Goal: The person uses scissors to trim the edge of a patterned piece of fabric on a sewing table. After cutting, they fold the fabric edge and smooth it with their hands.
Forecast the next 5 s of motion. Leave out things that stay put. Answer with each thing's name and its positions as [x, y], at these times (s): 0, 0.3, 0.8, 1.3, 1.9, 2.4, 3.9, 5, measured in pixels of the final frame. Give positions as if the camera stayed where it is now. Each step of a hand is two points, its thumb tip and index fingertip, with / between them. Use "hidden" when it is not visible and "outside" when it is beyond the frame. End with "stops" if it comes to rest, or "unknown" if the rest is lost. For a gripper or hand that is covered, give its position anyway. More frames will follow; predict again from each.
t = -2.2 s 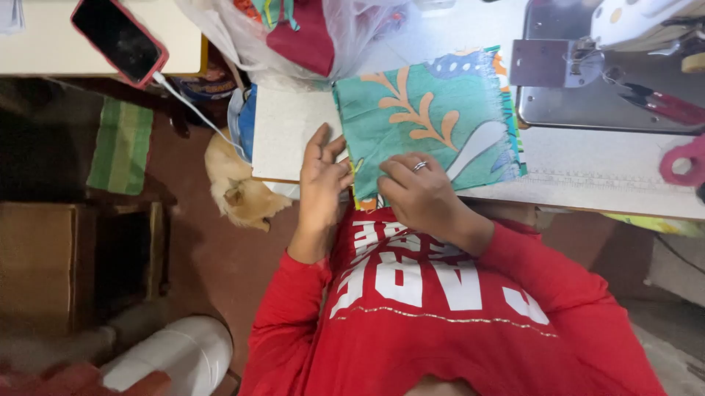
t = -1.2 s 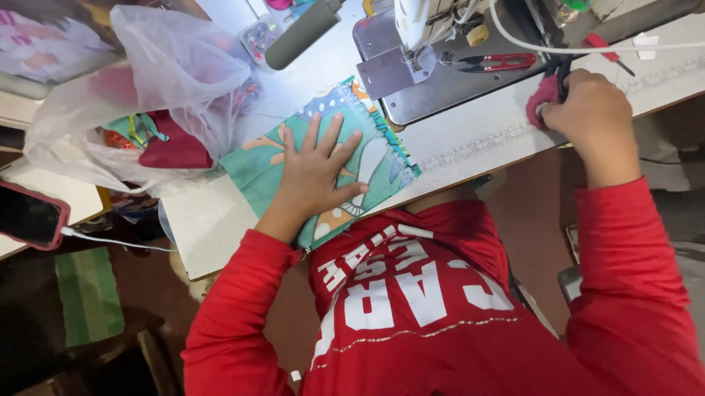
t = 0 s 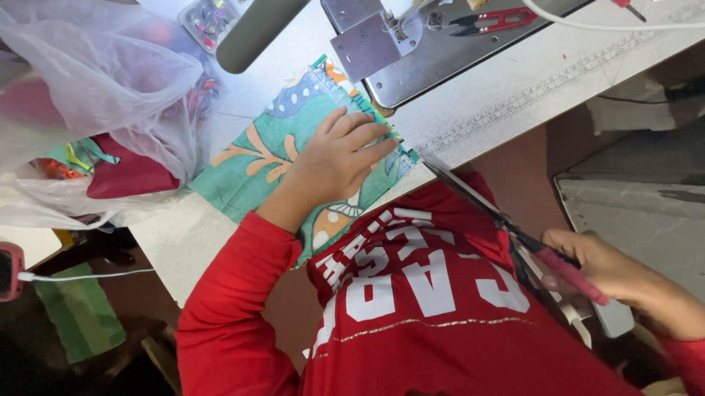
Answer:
large scissors with pink and black handles: [518, 234] [513, 236] [504, 235] [486, 221] [480, 210] [483, 214] [457, 185] [447, 170]
left hand: [377, 161]/[393, 145] [377, 155]/[387, 150] [374, 152]/[378, 146] [393, 165]/[337, 92] [396, 165]/[338, 91] [396, 166]/[339, 91] [397, 164]/[341, 87] [363, 128]/[335, 83]
right hand: [540, 282]/[560, 269] [541, 275]/[535, 268] [526, 265]/[531, 264] [503, 263]/[495, 245] [483, 256]/[495, 244] [481, 255]/[505, 251] [455, 227]/[488, 221] [440, 213]/[464, 204]

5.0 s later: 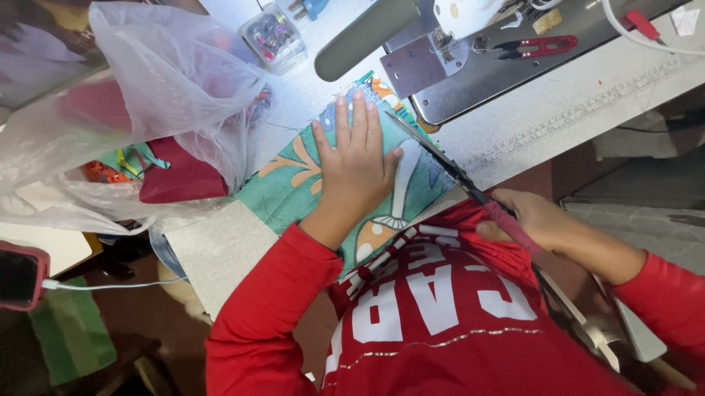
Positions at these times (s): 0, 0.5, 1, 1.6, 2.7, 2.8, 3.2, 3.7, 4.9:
teal patterned fabric stack: [347, 174] [347, 173] [348, 175] [347, 175] [349, 175] [349, 175] [343, 176] [342, 176] [319, 204]
large scissors with pink and black handles: [471, 191] [464, 186] [464, 189] [447, 172] [444, 167] [444, 168] [420, 151] [418, 150] [567, 167]
narrow multicolored fabric strip: hidden [405, 111] [405, 111] [405, 111] [405, 111] [405, 111] [405, 111] [405, 111] [391, 136]
right hand: [471, 233]/[492, 225] [455, 221]/[479, 219] [454, 226]/[479, 225] [440, 205]/[467, 208] [434, 205]/[461, 209] [434, 204]/[463, 208] [417, 187]/[449, 191] [418, 176]/[449, 188] [548, 208]/[591, 198]

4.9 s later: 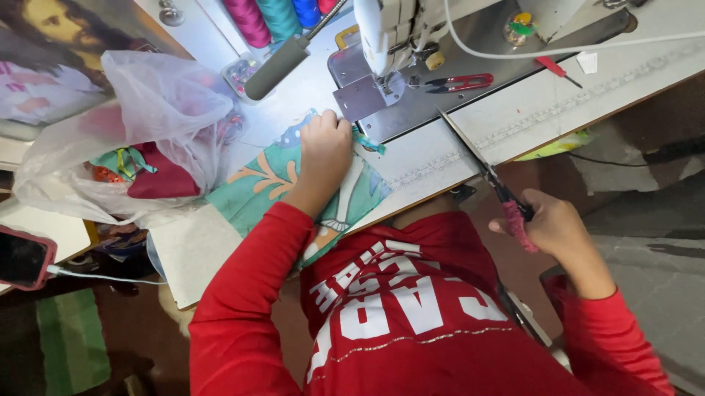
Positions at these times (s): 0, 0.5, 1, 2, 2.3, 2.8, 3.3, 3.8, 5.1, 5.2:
teal patterned fabric stack: [300, 187] [333, 178] stops
large scissors with pink and black handles: [497, 185] [544, 207] [541, 210] [585, 124] [584, 94] [565, 99] stops
translucent plastic bag of fabric scraps: [132, 148] [132, 148] [193, 105] [214, 106] [194, 102] [187, 97] [204, 100] stops
red thread snips: [459, 84] [459, 84] [459, 84] [459, 84] [459, 84] [501, 85] [524, 94] stops
narrow multicolored fabric strip: [363, 140] [257, 113] hidden hidden hidden hidden hidden hidden hidden hidden
left hand: [335, 131]/[339, 141] [247, 126]/[248, 112] [226, 78]/[200, 60] [249, 154]/[217, 131] [185, 158]/[132, 158] [156, 136]/[133, 129] [107, 176]/[118, 184] [342, 184]/[334, 153] [370, 178]/[353, 145] [369, 177]/[358, 146]
right hand: [492, 227]/[530, 223] [533, 242]/[569, 250] [528, 246]/[570, 253] [582, 158]/[596, 163] [580, 120]/[599, 129] [500, 95]/[512, 76] [474, 130]/[475, 109] [468, 149]/[477, 115] outside unknown

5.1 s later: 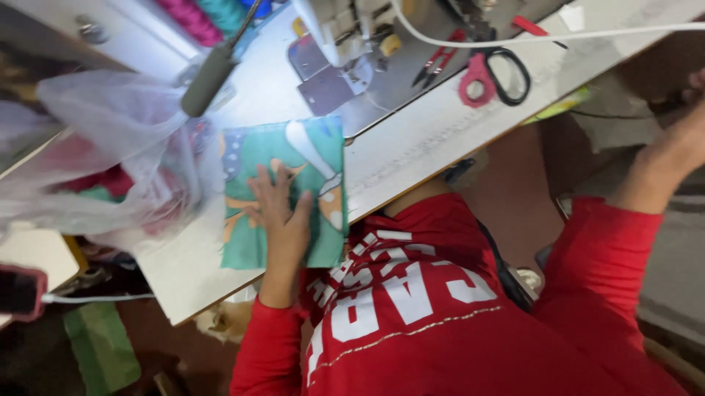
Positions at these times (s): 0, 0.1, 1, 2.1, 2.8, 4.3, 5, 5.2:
teal patterned fabric stack: [284, 192] [285, 194] [288, 172] [289, 164] stops
left hand: [307, 193]/[282, 163] [304, 194]/[285, 164] [363, 240]/[340, 180] [374, 214]/[347, 169] [328, 194]/[319, 179] [326, 198]/[326, 199] [344, 200]/[343, 196] [353, 205]/[344, 201]

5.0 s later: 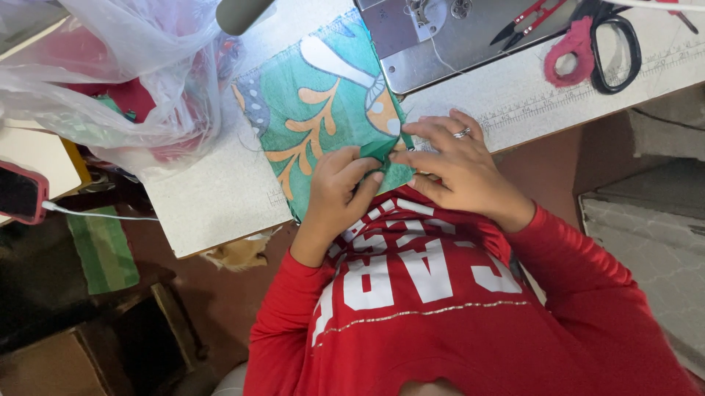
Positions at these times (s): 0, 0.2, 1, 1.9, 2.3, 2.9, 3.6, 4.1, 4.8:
left hand: [378, 173]/[378, 168] [386, 180]/[377, 173] [387, 182]/[373, 174] [401, 195]/[380, 175] [399, 192]/[379, 176] [362, 164]/[363, 162] [361, 163]/[364, 156] [370, 167]/[369, 153] [368, 168]/[368, 157]
right hand: [406, 178]/[395, 160] [405, 180]/[394, 160] [403, 181]/[415, 169] [406, 173]/[413, 168] [400, 169]/[406, 169] [414, 164]/[401, 153] [406, 162]/[400, 155] [403, 158]/[405, 157] [410, 157]/[408, 156]

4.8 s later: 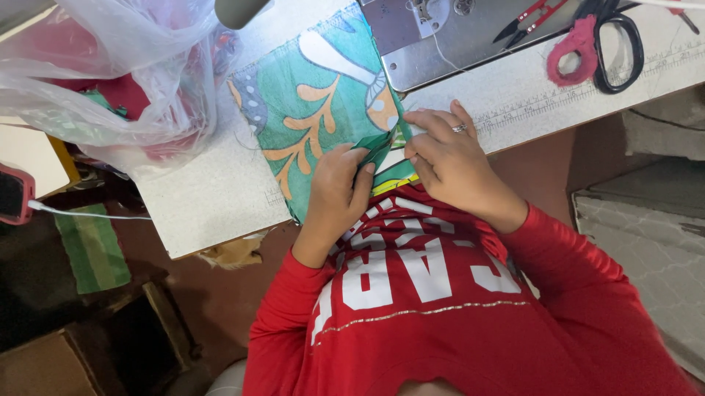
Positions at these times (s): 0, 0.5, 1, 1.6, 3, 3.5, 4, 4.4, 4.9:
left hand: [369, 167]/[369, 156] [366, 166]/[367, 155] [363, 166]/[376, 150] [377, 170]/[380, 155] [393, 186]/[384, 157] [392, 181]/[383, 171] [379, 174]/[372, 174] [373, 170]/[367, 173] [363, 165]/[360, 172]
right hand: [411, 156]/[410, 155] [422, 170]/[409, 156] [425, 175]/[409, 160] [421, 177]/[409, 165] [410, 166]/[411, 162] [407, 162]/[409, 158] [410, 165]/[411, 156] [409, 170]/[410, 159] [428, 175]/[407, 152]

